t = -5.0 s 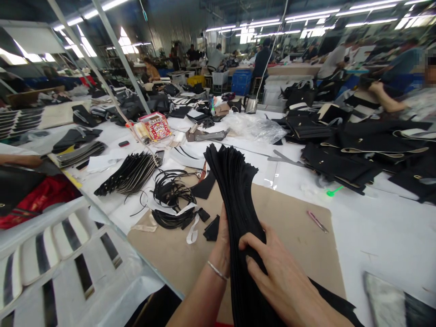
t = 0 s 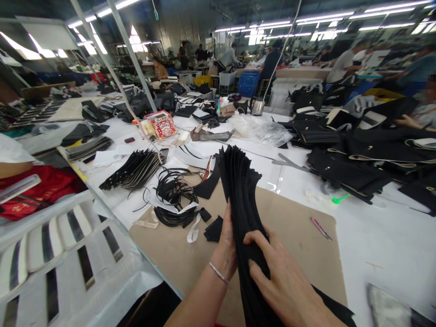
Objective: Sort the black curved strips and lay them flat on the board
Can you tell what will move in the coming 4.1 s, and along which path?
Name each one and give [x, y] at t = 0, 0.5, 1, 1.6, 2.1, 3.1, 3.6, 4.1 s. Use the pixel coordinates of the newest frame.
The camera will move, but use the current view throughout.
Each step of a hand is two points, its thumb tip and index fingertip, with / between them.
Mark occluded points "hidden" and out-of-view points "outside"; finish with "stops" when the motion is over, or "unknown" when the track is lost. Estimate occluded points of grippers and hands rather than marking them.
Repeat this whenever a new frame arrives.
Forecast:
right hand: [256, 261]/[244, 247] [257, 261]/[243, 247] [250, 255]/[245, 256] [255, 261]/[245, 253] [262, 263]/[251, 245] [257, 257]/[251, 255] stops

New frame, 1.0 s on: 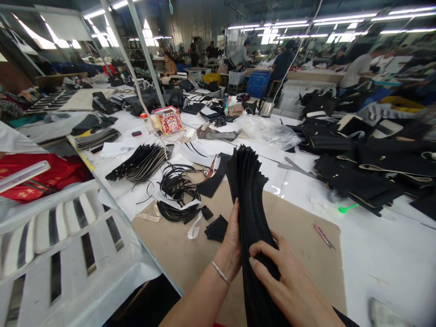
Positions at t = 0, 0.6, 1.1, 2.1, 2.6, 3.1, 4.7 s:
right hand: [254, 257]/[248, 258] [259, 264]/[249, 255] [266, 266]/[256, 248] [262, 260]/[255, 257] [257, 270]/[252, 259] [261, 263]/[252, 256] [264, 263]/[256, 243]

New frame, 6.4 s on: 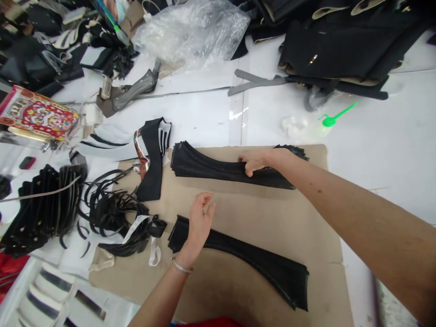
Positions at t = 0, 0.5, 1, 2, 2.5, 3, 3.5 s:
thin stack of black curved strips: [240, 250] [237, 256] [241, 264] outside outside outside [233, 271]
left hand: [215, 204]/[212, 199] [217, 245]/[223, 233] [219, 250]/[224, 241] [220, 302]/[221, 293] [211, 320]/[213, 306] [215, 312]/[217, 298] [203, 233]/[203, 229]
right hand: [241, 170]/[241, 165] [265, 256]/[257, 243] [260, 275]/[262, 267] outside outside outside unknown

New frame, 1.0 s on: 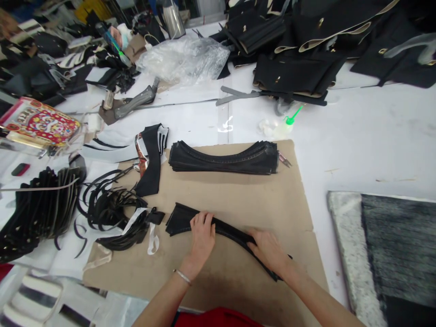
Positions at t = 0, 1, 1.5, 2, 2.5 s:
thin stack of black curved strips: [230, 232] [219, 272] [212, 289] [218, 287] [222, 220]
left hand: [212, 226]/[216, 217] [214, 257]/[214, 254] [206, 268]/[208, 263] [209, 262]/[211, 255] [198, 202]/[198, 200]
right hand: [246, 243]/[249, 238] [225, 270]/[228, 283] [217, 288]/[220, 301] [225, 287]/[229, 297] unknown

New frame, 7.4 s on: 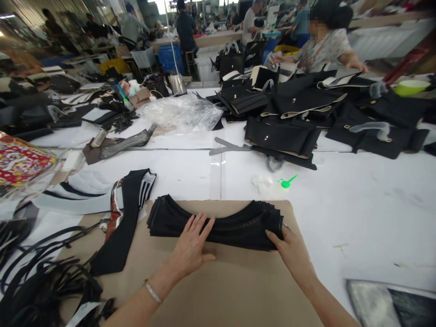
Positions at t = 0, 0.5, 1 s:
thick stack of black curved strips: [217, 233] [215, 230] [211, 247]
left hand: [208, 248]/[213, 218] [205, 236]/[211, 221] [219, 257]/[207, 246]
right hand: [267, 228]/[266, 224] [269, 251]/[266, 251] unknown

